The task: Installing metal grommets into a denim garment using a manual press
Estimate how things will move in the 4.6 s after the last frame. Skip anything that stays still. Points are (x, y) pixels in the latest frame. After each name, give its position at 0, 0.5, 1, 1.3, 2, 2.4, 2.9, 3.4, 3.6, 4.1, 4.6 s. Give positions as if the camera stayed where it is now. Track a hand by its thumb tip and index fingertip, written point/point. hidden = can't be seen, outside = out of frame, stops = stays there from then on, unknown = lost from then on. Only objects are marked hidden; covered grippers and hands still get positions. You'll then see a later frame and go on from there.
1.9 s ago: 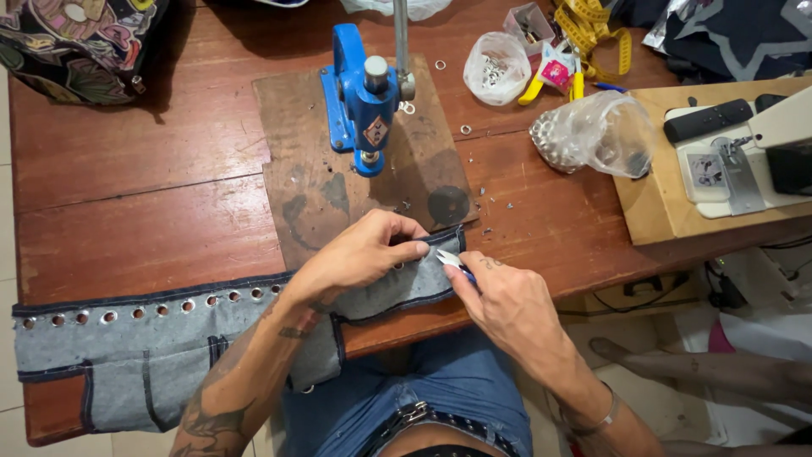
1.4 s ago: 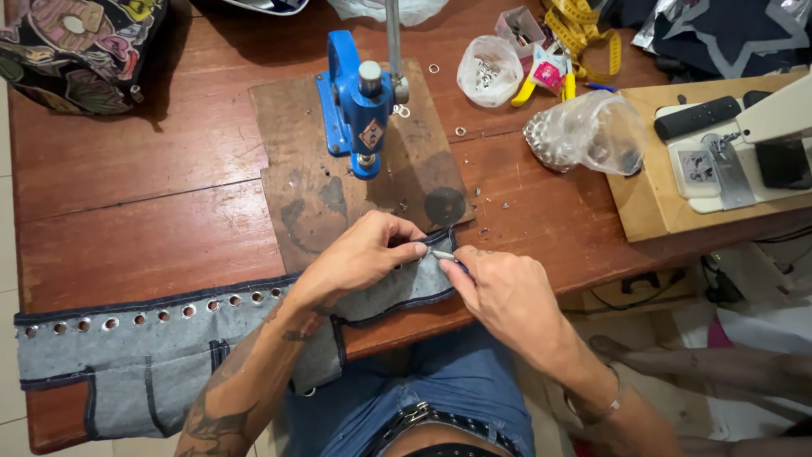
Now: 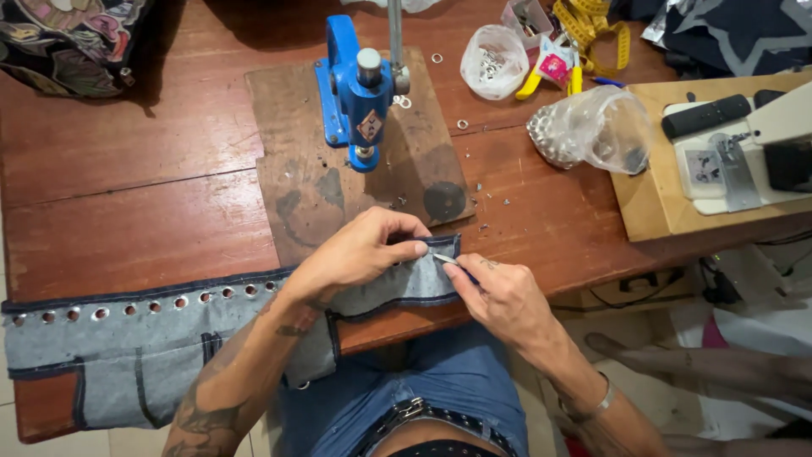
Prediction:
blue-handled thread snips: (454, 264) (462, 263) (458, 262) (455, 259) (452, 258) (447, 259) (445, 263) (455, 263) (455, 263) (448, 264) (474, 260)
left hand: (429, 250)/(428, 255) (429, 249)/(423, 258) (430, 248)/(423, 258) (428, 249)/(422, 259) (429, 250)/(423, 260) (426, 257)/(419, 267) (430, 262)/(421, 272) stops
right hand: (450, 270)/(453, 267) (454, 274)/(461, 264) (448, 270)/(460, 266) (451, 265)/(462, 268) (450, 269)/(457, 253) (453, 266)/(454, 252) (453, 266)/(450, 254) (458, 273)/(457, 257) (453, 275)/(455, 257) (448, 275)/(451, 262) (467, 270)/(469, 258)

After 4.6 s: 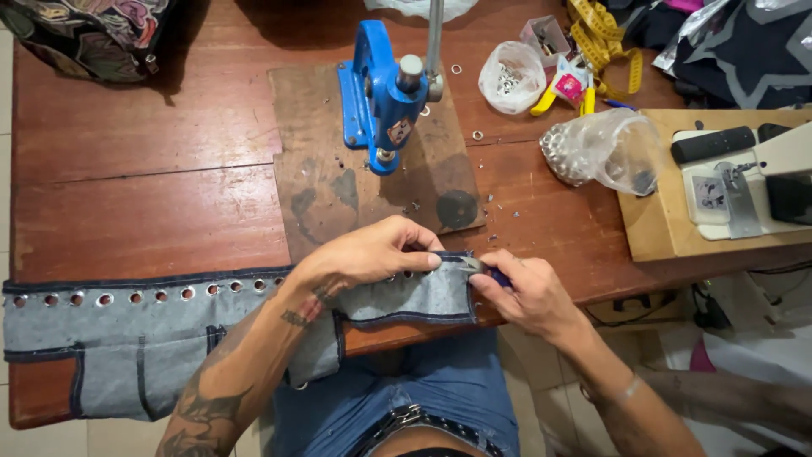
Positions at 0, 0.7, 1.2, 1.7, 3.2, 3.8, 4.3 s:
blue-handled thread snips: (483, 269) (476, 281) (477, 283) (470, 278) (481, 273) (468, 277) (471, 280)
right hand: (476, 278)/(478, 267) (466, 291)/(473, 285) (468, 287)/(477, 286) (466, 286)/(478, 286) (478, 286)/(481, 274) (469, 284)/(466, 275) (466, 291)/(467, 277)

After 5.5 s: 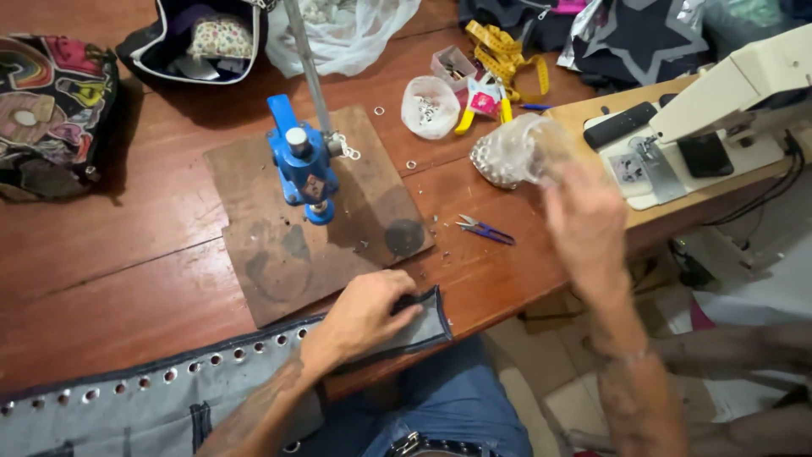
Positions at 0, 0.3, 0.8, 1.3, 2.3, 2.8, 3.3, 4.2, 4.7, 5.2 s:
denim garment with grommets: (216, 387) (206, 379) (199, 381) (200, 382) (185, 387) (172, 404) (172, 408) (171, 387) (171, 379) (167, 372)
left hand: (416, 310)/(417, 299) (421, 313)/(418, 302) (422, 313)/(415, 301) (422, 311)/(416, 298) (418, 312)/(410, 302) (360, 289)/(355, 283) (316, 258)/(310, 267) (308, 199)/(305, 211) (313, 200)/(306, 204) (308, 208)/(314, 195)
right hand: (536, 184)/(540, 169) (514, 149)/(507, 147) (505, 136)/(503, 129) (518, 122)/(521, 112) (346, 216)/(356, 169) (372, 265)/(372, 252) (340, 230)/(342, 224) (327, 185)/(328, 183) (333, 186)/(334, 184) (335, 186)/(339, 185)

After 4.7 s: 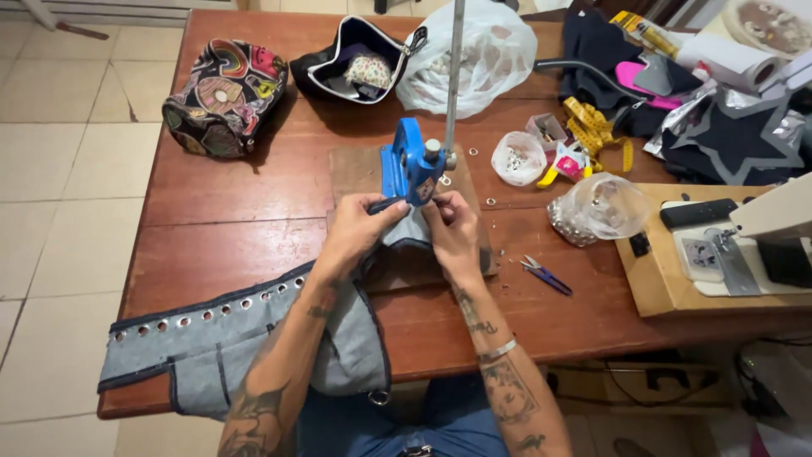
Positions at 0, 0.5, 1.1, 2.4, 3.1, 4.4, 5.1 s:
denim garment with grommets: (260, 320) (261, 313) (260, 316) (266, 313) (260, 319) (259, 318) (301, 297)
left hand: (408, 208)/(400, 210) (406, 211)/(415, 202) (417, 219)/(411, 202) (417, 227)/(413, 202) (415, 224)/(412, 205) (416, 222)/(414, 204) (407, 154)/(407, 80)
right hand: (426, 201)/(427, 200) (426, 203)/(429, 203) (424, 201)/(426, 202) (449, 188)/(472, 176) (431, 208)/(427, 206) (413, 216)/(421, 206) (409, 212)/(426, 208)

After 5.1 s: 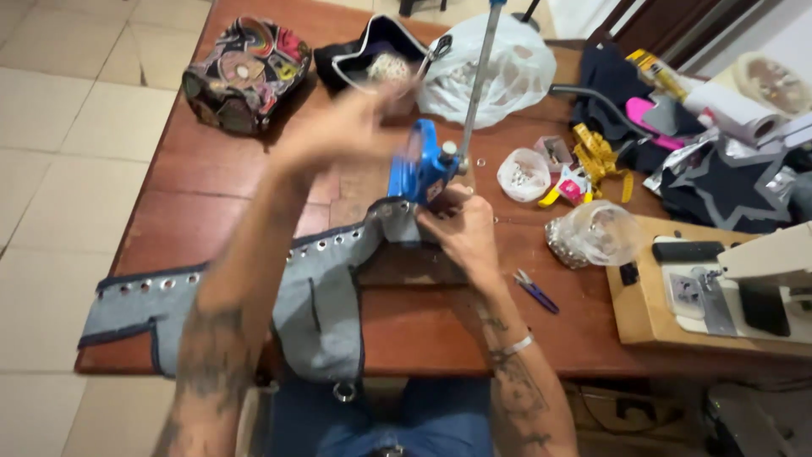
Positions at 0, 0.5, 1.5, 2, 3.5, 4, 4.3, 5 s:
denim garment with grommets: (294, 282) (306, 278) (291, 285) (291, 285) (291, 285) (291, 285) (291, 285) (273, 307)
blue grommet press with lever: (426, 165) (429, 166) (438, 170) (428, 168) (444, 175) (443, 158) (444, 162) (447, 172)
right hand: (413, 212)/(431, 211) (415, 213)/(423, 203) (452, 184)/(439, 140) (432, 83)/(394, 112) (440, 104)/(431, 149) (438, 100)/(430, 131) (465, 167)/(454, 174) (447, 212)/(444, 209)

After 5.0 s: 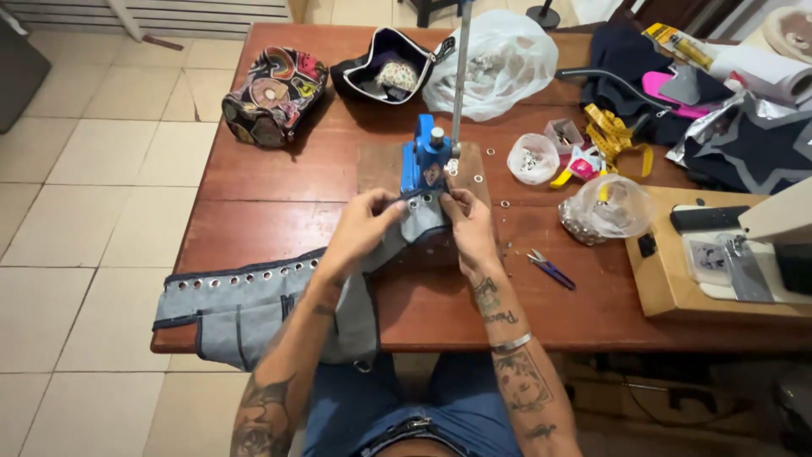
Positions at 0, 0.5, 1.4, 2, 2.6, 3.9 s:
denim garment with grommets: (289, 287) (302, 325) (313, 337) (312, 338) stops
silver metal grommet: (428, 198) (433, 294) (444, 297) (448, 290) hidden hidden
left hand: (406, 203)/(405, 201) (432, 294)/(435, 294) (437, 296)/(443, 298) (437, 288)/(445, 287) (441, 283)/(446, 284) (445, 294)/(454, 289)
right hand: (444, 196)/(442, 194) (452, 287)/(445, 288) (443, 295)/(442, 295) (456, 293)/(453, 280) (441, 288)/(442, 284) (458, 291)/(463, 295)

